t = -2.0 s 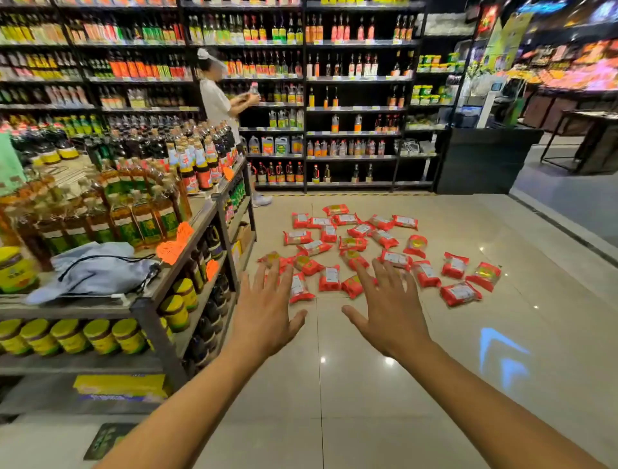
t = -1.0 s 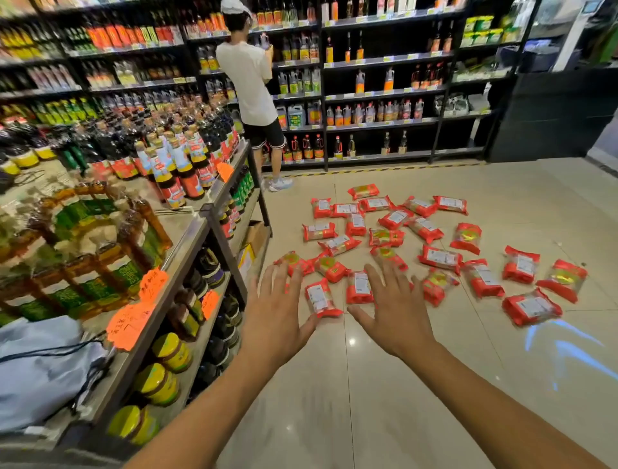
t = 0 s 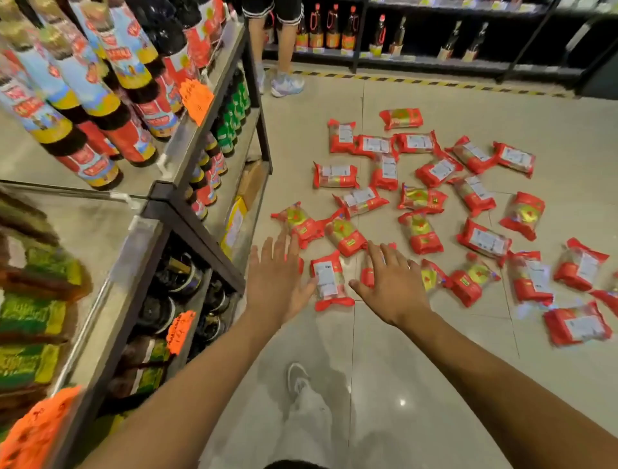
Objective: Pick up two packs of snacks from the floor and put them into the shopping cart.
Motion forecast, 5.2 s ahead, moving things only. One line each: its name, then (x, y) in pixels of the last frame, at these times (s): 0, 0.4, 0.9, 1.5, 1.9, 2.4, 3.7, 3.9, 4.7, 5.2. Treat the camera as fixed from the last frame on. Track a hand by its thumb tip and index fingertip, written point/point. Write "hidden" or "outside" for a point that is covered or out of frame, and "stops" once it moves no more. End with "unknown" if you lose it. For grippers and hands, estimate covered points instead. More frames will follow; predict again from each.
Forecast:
red snack pack with gold leaf: (300, 265) (300, 265) (300, 265) (287, 278) (291, 272) (287, 197) hidden hidden hidden hidden
red snack pack with gold leaf: (329, 281) (329, 281) (329, 281) (322, 276) (323, 269) (342, 187) hidden hidden hidden hidden
left hand: (313, 277)/(286, 239) (298, 258)/(281, 235) (298, 272)/(282, 261) (291, 275)/(277, 275) (297, 270)/(280, 271) (298, 192)/(271, 194) unknown
right hand: (350, 277)/(372, 239) (333, 256)/(350, 234) (324, 271)/(339, 257) (315, 271)/(330, 262) (320, 267)/(331, 254) (336, 186)/(357, 162) unknown

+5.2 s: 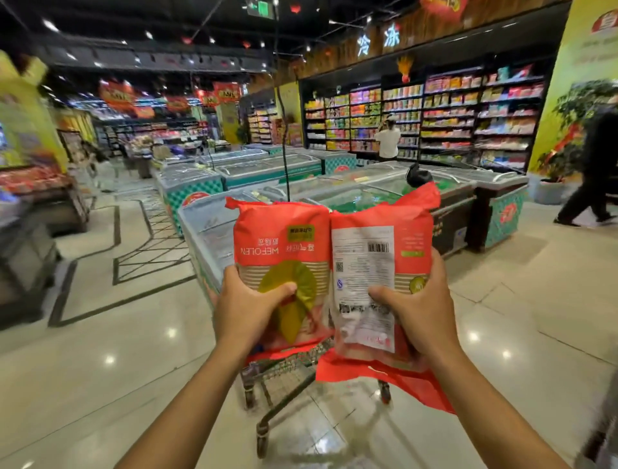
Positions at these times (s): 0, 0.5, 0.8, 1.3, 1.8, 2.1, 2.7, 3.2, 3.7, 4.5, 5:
red snack pack with gold leaf: (283, 278) (287, 250) (289, 236) (287, 242) (285, 271) (288, 298) (281, 320) (286, 314) (278, 303) (278, 303) hidden
red snack pack with gold leaf: (382, 290) (355, 234) (333, 218) (319, 224) (316, 249) (313, 276) (305, 301) (304, 301) (291, 278) (291, 278) hidden
left hand: (299, 283)/(255, 266) (299, 249)/(267, 244) (297, 237)/(274, 233) (293, 240)/(277, 242) (290, 267)/(277, 273) (293, 293)/(284, 299) (285, 317)/(277, 323) (291, 313)/(286, 315) (277, 287)/(269, 286) (188, 226)/(164, 214) (104, 261)/(58, 250)
right hand: (370, 291)/(414, 245) (347, 252)/(372, 220) (335, 234)/(355, 210) (324, 241)/(336, 225) (317, 264)/(327, 258) (313, 287)/(322, 282) (305, 309)/(314, 306) (304, 310)/(310, 307) (285, 285)/(287, 275) (186, 227)/(182, 210) (108, 262)/(82, 242)

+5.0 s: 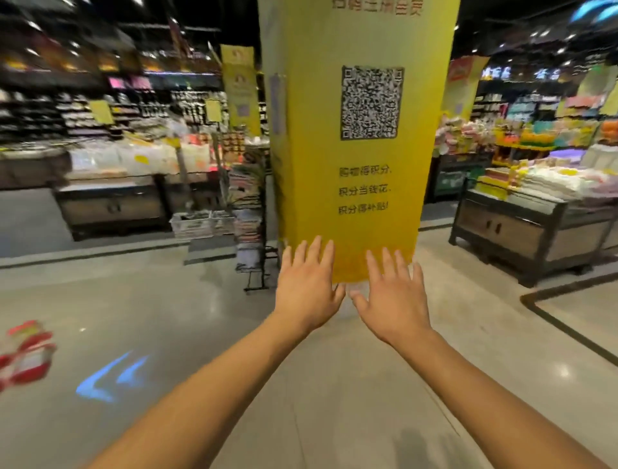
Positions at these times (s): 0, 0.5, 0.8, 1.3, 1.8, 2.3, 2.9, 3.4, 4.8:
left hand: (345, 278)/(329, 236) (131, 296)/(100, 262) (1, 318)/outside outside outside outside outside outside outside
right hand: (349, 283)/(369, 245) (147, 293)/(162, 250) (17, 316)/(33, 271) outside outside outside outside outside outside

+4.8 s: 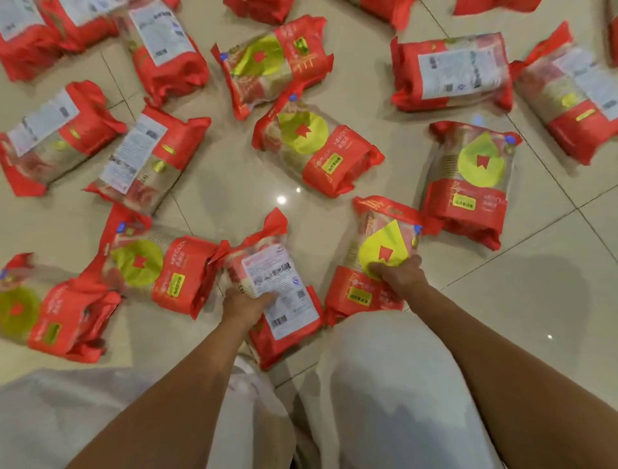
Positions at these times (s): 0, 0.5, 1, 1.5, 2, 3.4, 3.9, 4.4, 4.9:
left hand: (275, 296)/(248, 294) (289, 293)/(254, 273) unknown
right hand: (369, 265)/(408, 261) (359, 276)/(394, 255) unknown

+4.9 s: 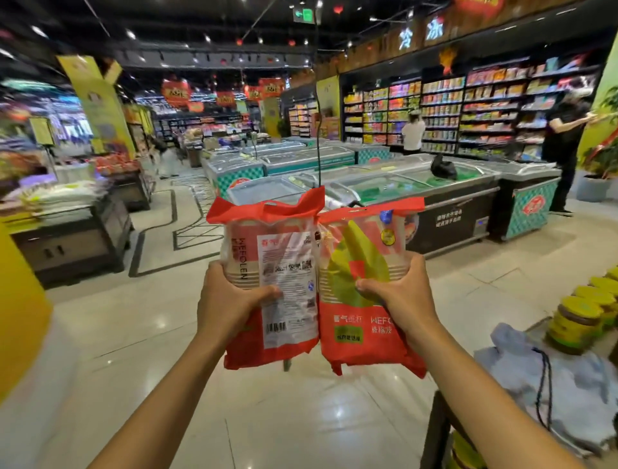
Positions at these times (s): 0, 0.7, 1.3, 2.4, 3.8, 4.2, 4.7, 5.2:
red snack pack with gold leaf: (271, 284) (278, 225) (264, 199) (289, 191) (288, 266) (286, 279) stops
red snack pack with gold leaf: (368, 285) (335, 226) (307, 199) (317, 191) (326, 259) (326, 267) (322, 257) (322, 257)
left hand: (285, 291)/(243, 265) (284, 233)/(254, 223) (269, 207)/(250, 202) (291, 196)/(276, 195) (291, 267)/(283, 267) (289, 276)/(278, 282) (292, 238)/(286, 236) (277, 181)/(269, 175)
right hand: (352, 280)/(390, 254) (329, 230)/(350, 213) (305, 205)/(321, 192) (315, 196)/(324, 189) (322, 257)/(331, 255) (321, 264)/(332, 262) (305, 236)/(309, 233) (277, 182)/(281, 175)

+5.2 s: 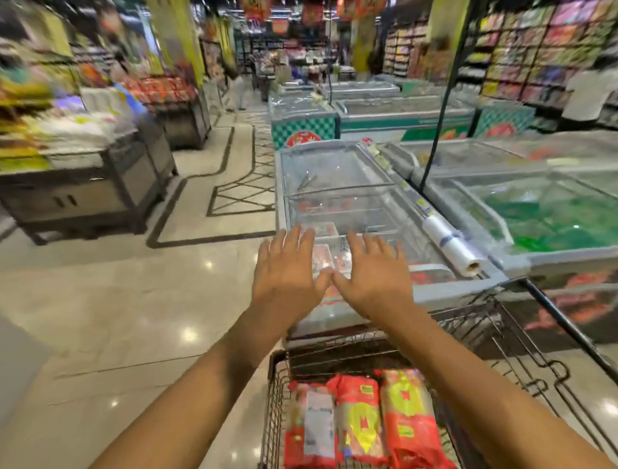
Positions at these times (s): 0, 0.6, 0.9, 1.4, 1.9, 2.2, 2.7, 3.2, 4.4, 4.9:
left hand: (331, 264)/(309, 228) (208, 240)/(160, 193) (81, 326)/outside unknown
right hand: (328, 263)/(349, 227) (217, 244)/(228, 195) (104, 319)/(115, 249) unknown

